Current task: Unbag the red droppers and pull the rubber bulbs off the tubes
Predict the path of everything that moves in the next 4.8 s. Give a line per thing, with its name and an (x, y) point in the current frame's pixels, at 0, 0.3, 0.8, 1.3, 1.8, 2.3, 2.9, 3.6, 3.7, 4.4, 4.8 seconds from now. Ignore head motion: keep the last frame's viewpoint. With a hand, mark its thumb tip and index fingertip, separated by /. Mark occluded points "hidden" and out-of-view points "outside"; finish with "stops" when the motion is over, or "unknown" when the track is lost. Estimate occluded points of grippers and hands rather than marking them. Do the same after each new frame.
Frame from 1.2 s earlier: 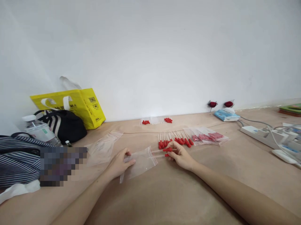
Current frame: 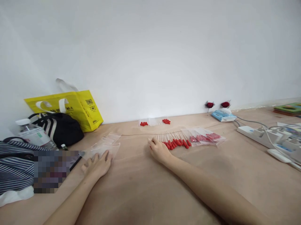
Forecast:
clear zip bag: (207, 136) (207, 136) (207, 136) (207, 135) (199, 130) (156, 167) (154, 170) (152, 172) (151, 172) (151, 173) (151, 174)
bunch of red-bulb droppers: hidden hidden hidden hidden (202, 127) (160, 163) (154, 166) (155, 171) (155, 171) (155, 173) (154, 174)
left hand: (111, 153)/(106, 150) (111, 151)/(108, 147) (143, 156)/(144, 149) (146, 157)/(147, 151) (146, 155)/(146, 149) (142, 150)/(145, 149) (155, 166)/(159, 160) (161, 158)/(167, 162) (162, 157)/(166, 162) (163, 160)/(167, 163) (164, 162)/(164, 166)
right hand: (152, 146)/(149, 145) (148, 148)/(150, 148) (174, 146)/(174, 146) (204, 142)/(200, 138) (213, 127)/(210, 129) (163, 150)/(166, 156) (171, 162)/(172, 161) (171, 169)/(168, 168) (171, 168)/(168, 167) (169, 166)/(167, 168) (170, 166)/(170, 169)

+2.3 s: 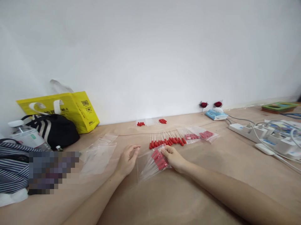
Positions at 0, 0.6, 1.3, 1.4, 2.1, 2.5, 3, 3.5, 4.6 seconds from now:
clear zip bag: (151, 164) (149, 166) (147, 169) (147, 168) (147, 170) (147, 171) (148, 171) (150, 169) (152, 168)
bunch of red-bulb droppers: (156, 161) (150, 163) (151, 169) (151, 169) (151, 170) (150, 171) (152, 171) (154, 169) (156, 168)
left hand: (138, 149)/(141, 148) (151, 164)/(155, 158) (157, 156)/(163, 160) (158, 155)/(162, 159) (159, 158)/(162, 161) (160, 160)/(160, 164) (162, 158)/(161, 164) (161, 156)/(162, 162) (161, 157)/(164, 162)
right hand: (158, 148)/(161, 154) (167, 160)/(167, 159) (167, 166)/(164, 165) (167, 166)/(164, 165) (164, 163)/(163, 165) (165, 163)/(165, 166) (165, 164)/(162, 166) (167, 164)/(169, 167) (167, 163)/(169, 167)

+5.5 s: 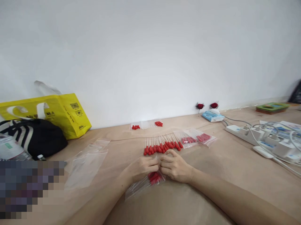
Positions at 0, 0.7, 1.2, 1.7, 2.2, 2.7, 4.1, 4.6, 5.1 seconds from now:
clear zip bag: (145, 181) (145, 174) (145, 174) (143, 175) (143, 173) (143, 174) (136, 177) stops
bunch of red-bulb droppers: (150, 179) (148, 174) (149, 174) (150, 173) (158, 168) (165, 166) (142, 151) (141, 150) (139, 149)
right hand: (160, 168)/(165, 172) (157, 172)/(156, 170) (158, 185)/(157, 170) (155, 184)/(155, 174) (166, 172)/(162, 166) (167, 172)/(166, 164) (149, 153)/(149, 152) (158, 171)/(156, 173) (157, 171)/(155, 176)

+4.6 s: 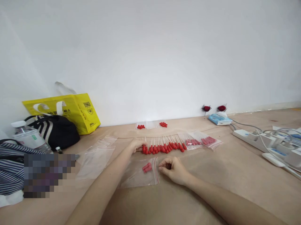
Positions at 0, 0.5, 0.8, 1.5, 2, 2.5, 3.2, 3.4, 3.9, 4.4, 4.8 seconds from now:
clear zip bag: (140, 173) (140, 173) (140, 172) (138, 172) (147, 175) (148, 175) (148, 175) (143, 176) stops
bunch of red-bulb droppers: (143, 170) (143, 170) (143, 170) (143, 167) (148, 175) (153, 173) (184, 152) (158, 155) (145, 147) stops
right hand: (161, 169)/(159, 171) (160, 170)/(158, 173) (158, 168)/(156, 172) (153, 167)/(150, 168) (158, 176)/(157, 173) (158, 178)/(161, 172) (188, 155)/(191, 154) (161, 161)/(166, 159) (175, 159)/(177, 159) (176, 160)/(176, 161) (175, 161)/(175, 162)

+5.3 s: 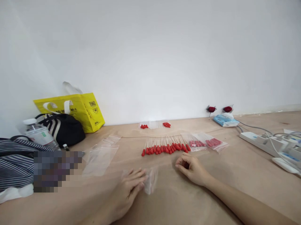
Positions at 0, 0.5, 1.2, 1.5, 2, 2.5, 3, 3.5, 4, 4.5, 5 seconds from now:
clear zip bag: (139, 181) (100, 158) (100, 161) stops
clear zip bag: (212, 142) (212, 142) (211, 141) (206, 136) (158, 177) (156, 181) (156, 181) (155, 182) (156, 182) (154, 182) (154, 177)
bunch of red-bulb droppers: (212, 142) (212, 142) (210, 141) (210, 134) (162, 176) (162, 181) (161, 180) (160, 179) (161, 179) (160, 178) (159, 174)
left hand: (141, 182)/(149, 174) (113, 158)/(107, 152) (126, 165)/(128, 158) (126, 164)/(128, 157) (126, 164)/(128, 156) (164, 166)/(171, 167) (170, 167)/(169, 170) (167, 163)/(169, 170) (167, 162)/(169, 169) (167, 164)/(166, 169) (165, 162)/(165, 166)
right hand: (179, 166)/(178, 168) (179, 166)/(178, 169) (209, 144)/(206, 140) (219, 132)/(214, 130) (169, 164)/(167, 166) (173, 176)/(172, 161) (170, 179)/(171, 161) (176, 173)/(174, 176) (172, 169)/(173, 172) (171, 170)/(174, 174) (173, 168)/(175, 174)

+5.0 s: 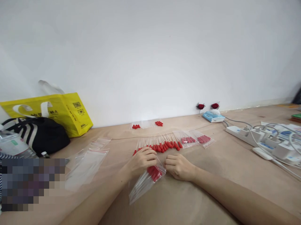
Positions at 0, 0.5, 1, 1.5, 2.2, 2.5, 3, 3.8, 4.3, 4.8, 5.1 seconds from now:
bunch of red-bulb droppers: (150, 176) (153, 173) (153, 174) (154, 174) (169, 163) (175, 159) (160, 140) (160, 145) hidden hidden hidden
left hand: (157, 162)/(157, 166) (144, 188)/(150, 170) (146, 187)/(151, 171) (147, 187)/(151, 171) (142, 186)/(147, 170) (135, 171)/(140, 163) (143, 151)/(142, 144) (146, 156)/(148, 147) (149, 146)/(151, 145) (159, 147)/(157, 145) (151, 150)/(150, 148)
right hand: (165, 168)/(168, 173) (169, 169)/(161, 173) (163, 186)/(163, 172) (163, 186)/(162, 171) (172, 162)/(173, 155) (176, 153)/(178, 150) (160, 137)/(157, 136) (161, 143)/(158, 143) (168, 143)/(165, 144) (165, 143)/(165, 144) (170, 139)/(171, 140)

